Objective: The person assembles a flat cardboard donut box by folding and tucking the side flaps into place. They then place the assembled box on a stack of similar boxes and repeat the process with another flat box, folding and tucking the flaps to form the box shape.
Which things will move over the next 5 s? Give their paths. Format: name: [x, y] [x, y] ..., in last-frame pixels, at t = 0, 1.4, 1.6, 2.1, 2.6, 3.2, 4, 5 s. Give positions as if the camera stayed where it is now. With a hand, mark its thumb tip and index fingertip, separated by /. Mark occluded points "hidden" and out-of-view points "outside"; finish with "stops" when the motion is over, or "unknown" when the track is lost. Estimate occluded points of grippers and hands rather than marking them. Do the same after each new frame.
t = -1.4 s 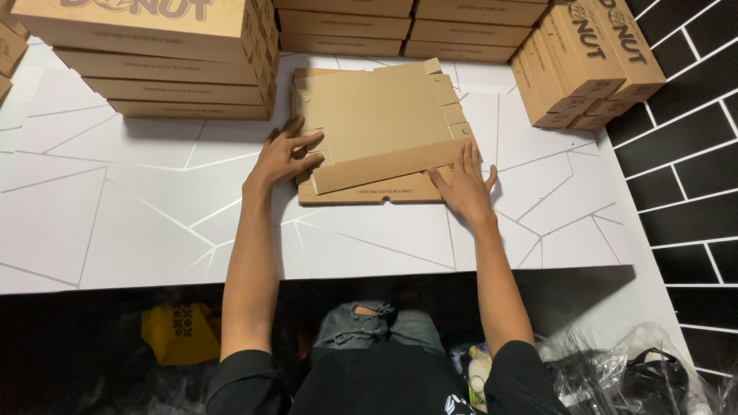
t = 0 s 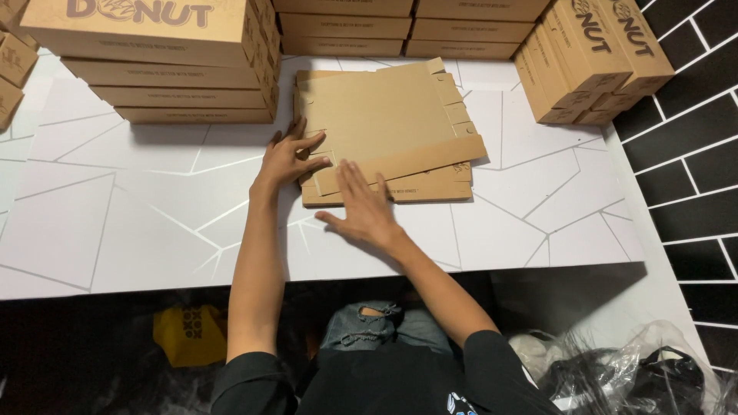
right hand: [311, 212]/[337, 171] [382, 174]/[401, 153] [433, 158]/[458, 144] [318, 209]/[333, 178] [420, 172]/[447, 154] [376, 196]/[391, 168] [317, 220]/[335, 186] [328, 208]/[348, 175]

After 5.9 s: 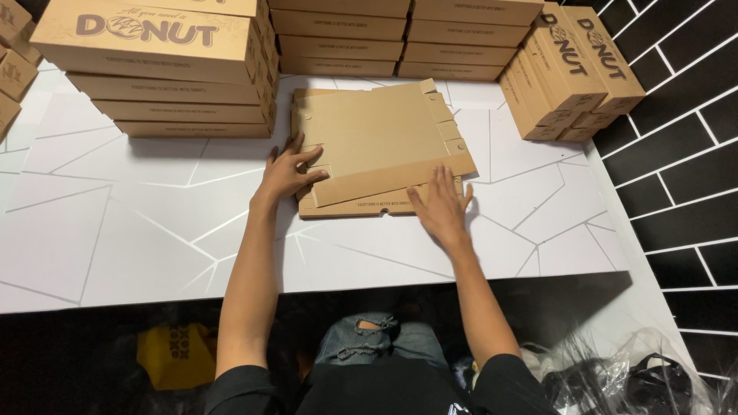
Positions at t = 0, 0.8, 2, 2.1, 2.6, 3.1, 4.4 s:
right hand: [409, 186]/[433, 171] [406, 181]/[425, 164] [392, 182]/[420, 165] [351, 201]/[377, 173] [392, 185]/[412, 166] [333, 212]/[356, 182] [321, 223]/[341, 186]

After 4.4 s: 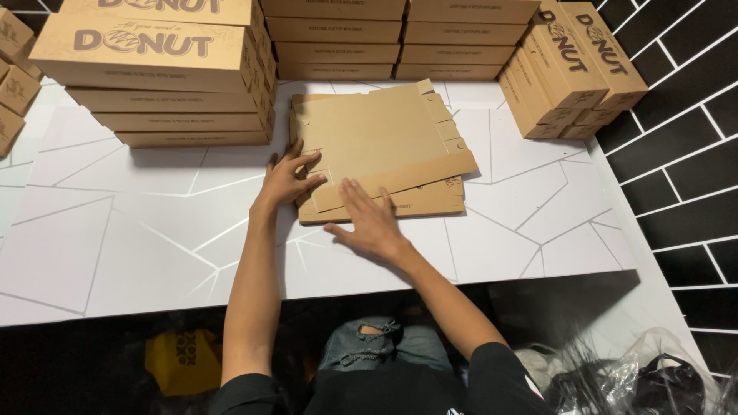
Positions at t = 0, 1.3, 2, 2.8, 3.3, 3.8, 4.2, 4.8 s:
right hand: [321, 227]/[340, 189] [399, 189]/[425, 167] [322, 226]/[349, 189] [415, 186]/[444, 166] [308, 240]/[326, 199] [420, 188]/[447, 167] [349, 215]/[375, 181] [388, 191]/[416, 163]

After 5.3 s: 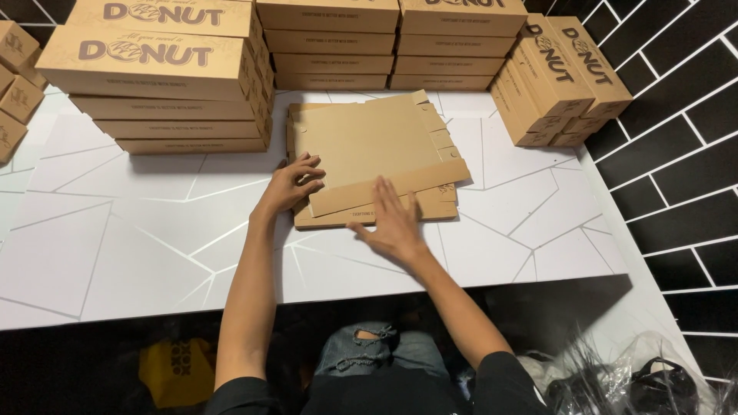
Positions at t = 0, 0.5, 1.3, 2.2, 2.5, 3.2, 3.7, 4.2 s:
right hand: [345, 222]/[373, 186] [353, 218]/[377, 184] [308, 248]/[330, 202] [351, 220]/[377, 186] [319, 237]/[336, 201] [376, 201]/[394, 174] [375, 194]/[394, 170] [350, 212]/[365, 185]

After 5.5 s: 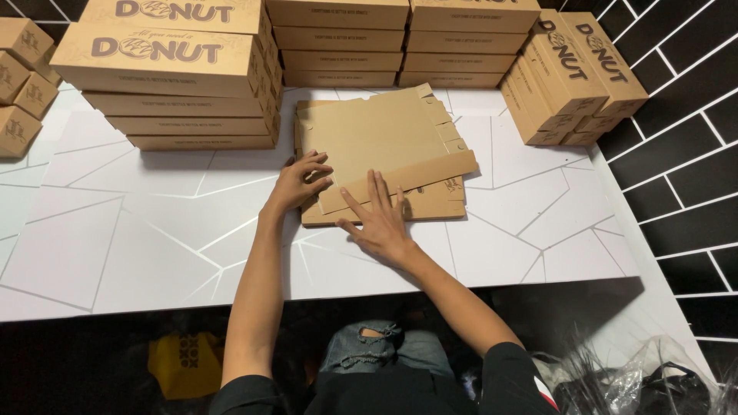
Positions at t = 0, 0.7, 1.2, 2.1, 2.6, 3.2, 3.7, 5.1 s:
right hand: [333, 218]/[342, 192] [394, 187]/[408, 170] [359, 197]/[369, 176] [355, 214]/[369, 181] [379, 194]/[401, 169] [394, 188]/[415, 166] [373, 201]/[391, 176] [329, 229]/[344, 194]

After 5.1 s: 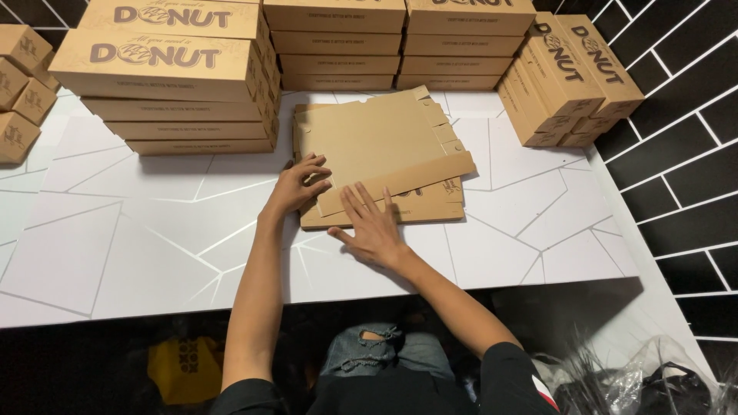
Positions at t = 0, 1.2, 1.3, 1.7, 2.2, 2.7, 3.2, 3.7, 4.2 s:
right hand: [326, 231]/[341, 196] [339, 221]/[358, 189] [361, 207]/[380, 179] [418, 186]/[445, 166] [324, 238]/[343, 200] [411, 183]/[434, 165] [347, 213]/[367, 183] [365, 203]/[386, 177] [393, 194]/[416, 173]

